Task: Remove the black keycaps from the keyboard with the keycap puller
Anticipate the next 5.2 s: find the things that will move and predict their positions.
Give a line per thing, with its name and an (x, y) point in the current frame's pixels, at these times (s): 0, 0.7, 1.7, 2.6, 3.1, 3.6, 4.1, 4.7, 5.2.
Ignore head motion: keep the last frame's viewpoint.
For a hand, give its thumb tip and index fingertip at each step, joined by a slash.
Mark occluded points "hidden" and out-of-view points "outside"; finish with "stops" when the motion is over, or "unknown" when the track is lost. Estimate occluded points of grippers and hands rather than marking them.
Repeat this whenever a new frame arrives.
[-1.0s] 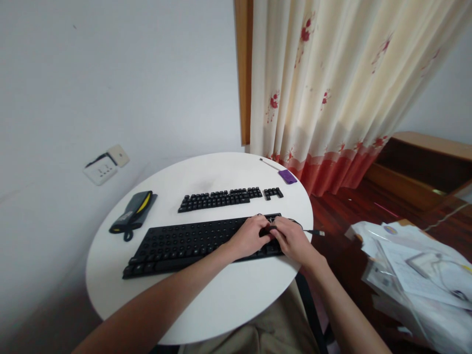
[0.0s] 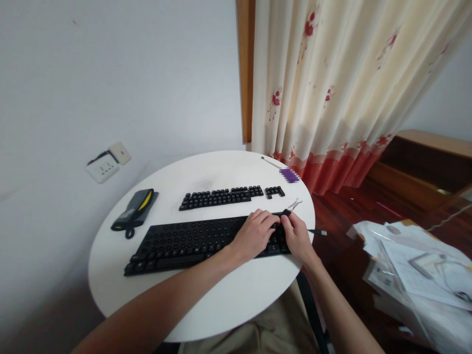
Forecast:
wire keycap puller with black handle: (286, 213) (287, 212) (295, 209) (291, 210) (284, 213) (279, 219) (286, 213) stops
small black keycap: (277, 226) (279, 225) (274, 195) stops
left hand: (274, 230)/(281, 225) (282, 233)/(283, 230) (276, 199)/(276, 189) (274, 209)/(277, 211) (281, 235)/(277, 231) (279, 234)/(277, 232) (283, 235)/(280, 232) (282, 232)/(280, 228) (280, 231)/(281, 221)
right hand: (282, 216)/(281, 224) (284, 214)/(283, 225) (292, 210)/(286, 221) (289, 212)/(287, 217) (282, 216)/(282, 224) (278, 223)/(278, 230) (284, 214)/(286, 227) stops

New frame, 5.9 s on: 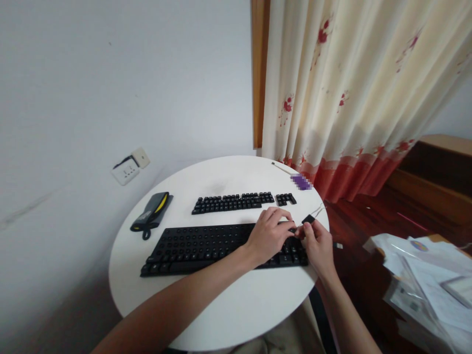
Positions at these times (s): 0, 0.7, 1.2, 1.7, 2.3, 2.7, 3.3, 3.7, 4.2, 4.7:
wire keycap puller with black handle: (308, 220) (309, 218) (309, 219) (308, 220) (274, 217) (202, 222) (202, 234) (202, 236) (199, 238) (198, 237)
black keyboard: (228, 248) (228, 248) (228, 248) (228, 248) (248, 249) (259, 247) stops
small black keycap: (296, 232) (289, 202) stops
wide black keycap: hidden hidden hidden hidden (176, 268) (176, 266) (178, 270) (162, 243) (189, 221) (192, 220)
left hand: (293, 231)/(295, 228) (293, 208)/(292, 203) (292, 204)/(291, 189) (212, 214)/(216, 211) (180, 232)/(192, 224) (184, 268)/(188, 263) (183, 273)/(187, 270) (166, 241)/(171, 240) (198, 223)/(197, 222) (193, 220)/(195, 219)
right hand: (305, 222)/(302, 232) (306, 220)/(301, 230) (305, 220)/(301, 231) (303, 223)/(299, 232) (270, 222)/(271, 230) (199, 228)/(204, 237) (201, 239)/(205, 249) stops

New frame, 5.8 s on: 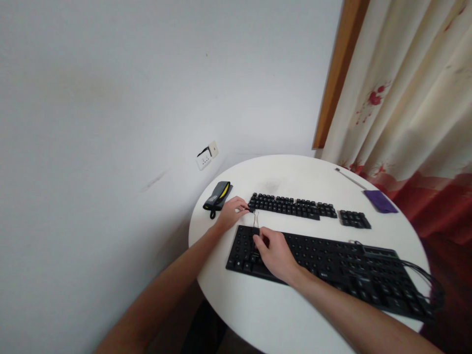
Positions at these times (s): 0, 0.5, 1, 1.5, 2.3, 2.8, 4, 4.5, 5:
wire keycap puller with black handle: (256, 231) (260, 227) (246, 241) (251, 240) (280, 207) (290, 204) stops
small black keycap: hidden hidden (243, 257) (249, 259) (272, 220) (280, 216) (258, 212) stops
left hand: (249, 210)/(248, 209) (246, 205)/(246, 205) (244, 246)/(246, 249) (249, 260)/(246, 260) (270, 223)/(273, 215) (280, 220)/(285, 217) (260, 217)/(261, 212) (258, 215)/(260, 199) (257, 211)/(257, 195)
right hand: (256, 236)/(260, 247) (258, 231)/(263, 241) (248, 248)/(255, 259) (251, 248)/(253, 257) (275, 209)/(274, 214) (285, 204)/(283, 211) stops

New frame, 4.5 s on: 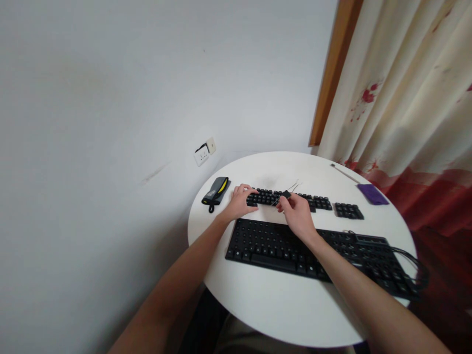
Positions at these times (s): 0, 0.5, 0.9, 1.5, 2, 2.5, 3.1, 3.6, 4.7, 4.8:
wire keycap puller with black handle: (286, 195) (286, 196) (286, 195) (284, 197) (284, 197) (274, 203) (252, 234) (256, 226) (281, 201) (282, 200)
small black keycap: hidden hidden hidden hidden hidden hidden (251, 247) (255, 244) (271, 211) (272, 211)
left hand: (256, 208)/(258, 193) (255, 205)/(255, 189) (243, 208)/(240, 206) (245, 206)/(244, 206) (247, 207)/(243, 206) (247, 200)/(243, 203) (252, 224)/(257, 219) (251, 231)/(253, 229) (270, 215)/(271, 206) (272, 213)/(273, 207)
right hand: (281, 196)/(279, 205) (281, 196)/(279, 205) (280, 197)/(279, 205) (279, 197)/(279, 207) (279, 198)/(278, 207) (271, 206)/(273, 216) (251, 242)/(264, 249) (254, 231)/(257, 244) (276, 202)/(273, 209) (277, 201)/(275, 209)

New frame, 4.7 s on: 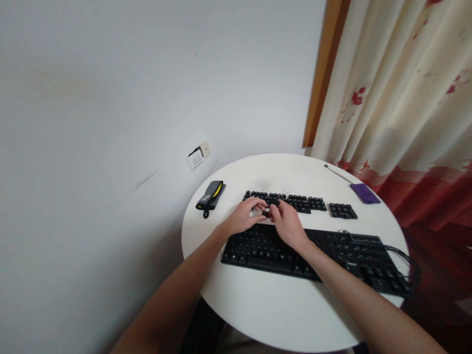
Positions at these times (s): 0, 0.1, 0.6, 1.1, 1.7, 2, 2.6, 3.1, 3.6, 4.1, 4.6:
wire keycap puller with black handle: (276, 204) (277, 203) (281, 199) (283, 197) (282, 198) (281, 198) (271, 204) (258, 232) (257, 244) (258, 228) (278, 202)
small black keycap: (267, 214) (268, 214) (263, 204) (257, 211) (256, 208) (256, 208) (257, 207) hidden hidden hidden hidden
small black keycap: hidden hidden hidden hidden hidden hidden hidden hidden (257, 257) (260, 248) (269, 214)
left hand: (266, 218)/(267, 209) (267, 217)/(269, 210) (264, 207)/(264, 203) (258, 216)/(258, 209) (256, 212)/(256, 197) (256, 212)/(256, 196) (258, 209)/(258, 197) (263, 212)/(263, 214) (266, 219)/(264, 223) (262, 224)/(265, 228) (266, 214)/(269, 204)
right hand: (271, 205)/(269, 212) (272, 204)/(270, 212) (277, 202)/(274, 211) (278, 199)/(275, 207) (277, 199)/(275, 208) (277, 199)/(274, 208) (266, 210)/(265, 213) (257, 239)/(264, 242) (259, 249)/(269, 254) (257, 234)/(260, 243) (273, 204)/(273, 209)

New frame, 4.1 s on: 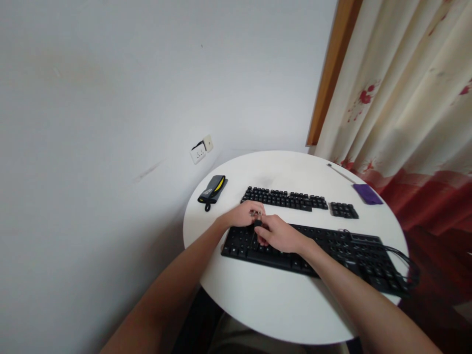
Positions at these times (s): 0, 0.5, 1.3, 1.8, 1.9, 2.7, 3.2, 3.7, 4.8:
wire keycap puller with black handle: (258, 223) (280, 198) (281, 199) (285, 195) (286, 196) (285, 195) (283, 196) (265, 219) (263, 228)
small black keycap: (260, 243) (270, 210) (270, 210) (265, 200) (263, 203) (261, 204) (261, 203) hidden hidden
left hand: (263, 219)/(265, 223) (267, 209)/(270, 200) (271, 214)/(274, 207) (267, 205)/(266, 200) (265, 208)/(265, 203) (261, 209)/(262, 195) (261, 207)/(261, 194) (266, 206)/(269, 207) (264, 220)/(272, 220)
right hand: (257, 229)/(260, 237) (274, 200)/(274, 205) (276, 200)/(276, 206) (280, 199)/(279, 204) (281, 198)/(280, 204) (280, 197)/(278, 202) (278, 198)/(277, 204) (267, 225)/(267, 228) (262, 233)/(264, 239)

